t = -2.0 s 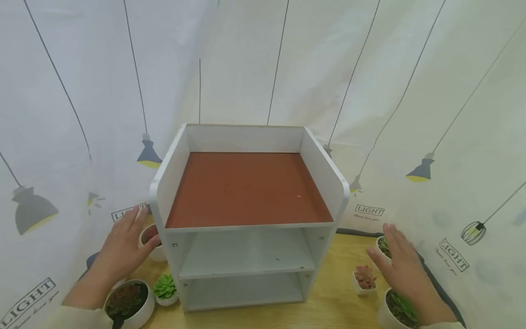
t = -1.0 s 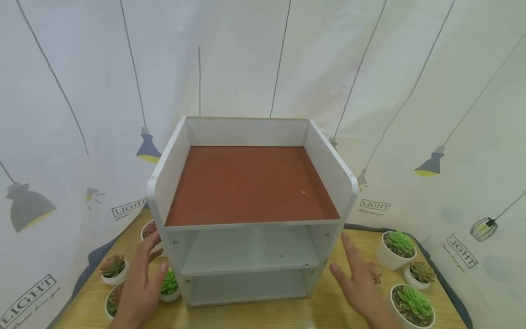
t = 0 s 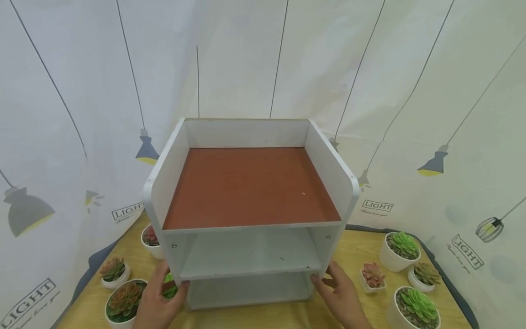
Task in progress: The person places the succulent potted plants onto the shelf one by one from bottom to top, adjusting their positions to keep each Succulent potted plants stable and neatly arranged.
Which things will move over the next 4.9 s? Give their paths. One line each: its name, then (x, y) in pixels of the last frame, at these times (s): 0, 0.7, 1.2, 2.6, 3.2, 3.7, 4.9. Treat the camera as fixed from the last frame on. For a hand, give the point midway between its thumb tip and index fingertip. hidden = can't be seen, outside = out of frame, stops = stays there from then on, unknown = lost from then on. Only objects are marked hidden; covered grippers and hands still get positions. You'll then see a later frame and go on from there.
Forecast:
white shelf with brown top: (251, 208) (250, 208) (253, 208) (282, 209) (295, 208) (302, 207) (309, 205)
left hand: (192, 260) (191, 261) (191, 262) (213, 256) (225, 252) (229, 249) (235, 247)
right hand: (311, 258) (311, 263) (310, 264) (331, 268) (342, 269) (347, 268) (349, 265)

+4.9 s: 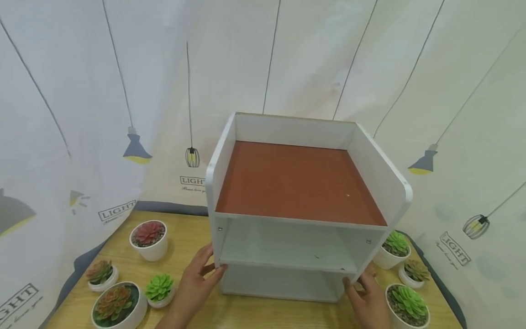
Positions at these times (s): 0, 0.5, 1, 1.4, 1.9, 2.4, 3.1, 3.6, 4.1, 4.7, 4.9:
right hand: (341, 264) (342, 265) (341, 264) (344, 265) (355, 264) (378, 271) (420, 286) (422, 294) (411, 297) (404, 299) (401, 298)

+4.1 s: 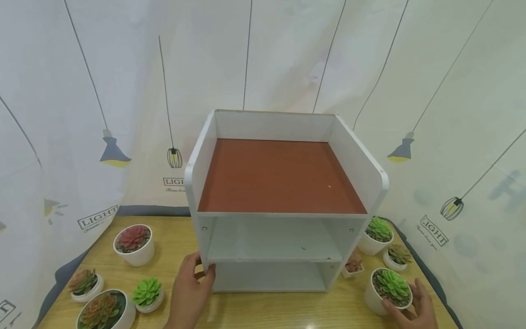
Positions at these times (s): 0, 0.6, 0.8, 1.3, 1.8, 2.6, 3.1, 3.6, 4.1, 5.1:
green succulent in round white pot: (389, 292) (389, 292) (389, 292) (388, 292) (386, 291) (378, 291) (368, 293) (352, 294) (336, 295) (311, 290)
right hand: (395, 280) (389, 282) (386, 281) (384, 281) (384, 283) (377, 280) (369, 284) (354, 285) (339, 283) (317, 281)

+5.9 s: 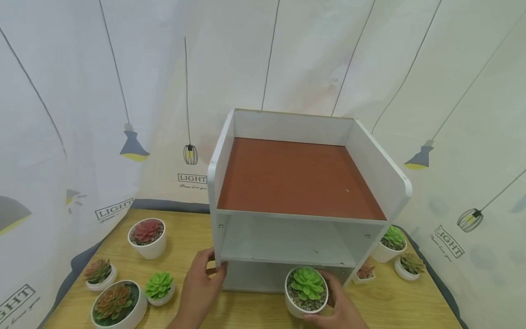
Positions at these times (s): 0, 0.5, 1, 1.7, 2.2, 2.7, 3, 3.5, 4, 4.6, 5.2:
green succulent in round white pot: (307, 292) (293, 290) (280, 288) (267, 285) (256, 283) (250, 283) (249, 282) (248, 282) (249, 278) (247, 273) (247, 272)
right hand: (308, 283) (294, 281) (283, 279) (271, 273) (260, 271) (254, 270) (253, 270) (254, 272) (256, 270) (255, 276) (257, 277)

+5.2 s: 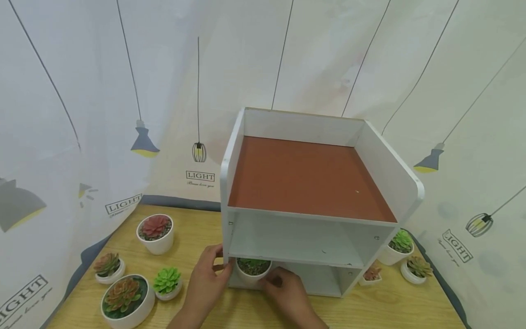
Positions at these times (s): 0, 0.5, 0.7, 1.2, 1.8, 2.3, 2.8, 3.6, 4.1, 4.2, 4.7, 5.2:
right hand: (263, 276) (269, 278) (274, 280) (291, 280) (317, 277) (334, 279) (355, 278) (373, 269) (373, 266) (372, 266) (367, 266) (363, 266)

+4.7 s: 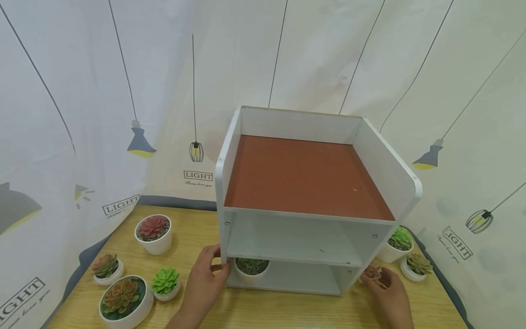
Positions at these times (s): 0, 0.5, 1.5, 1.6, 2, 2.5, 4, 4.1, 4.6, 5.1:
pink succulent in small square pot: (372, 272) (372, 273) (372, 274) (372, 274) (373, 275) (374, 276) (379, 281) (379, 283) (375, 288) (369, 293)
right hand: (367, 263) (362, 264) (364, 265) (365, 265) (366, 266) (369, 268) (372, 275) (371, 276) (368, 282) (362, 286)

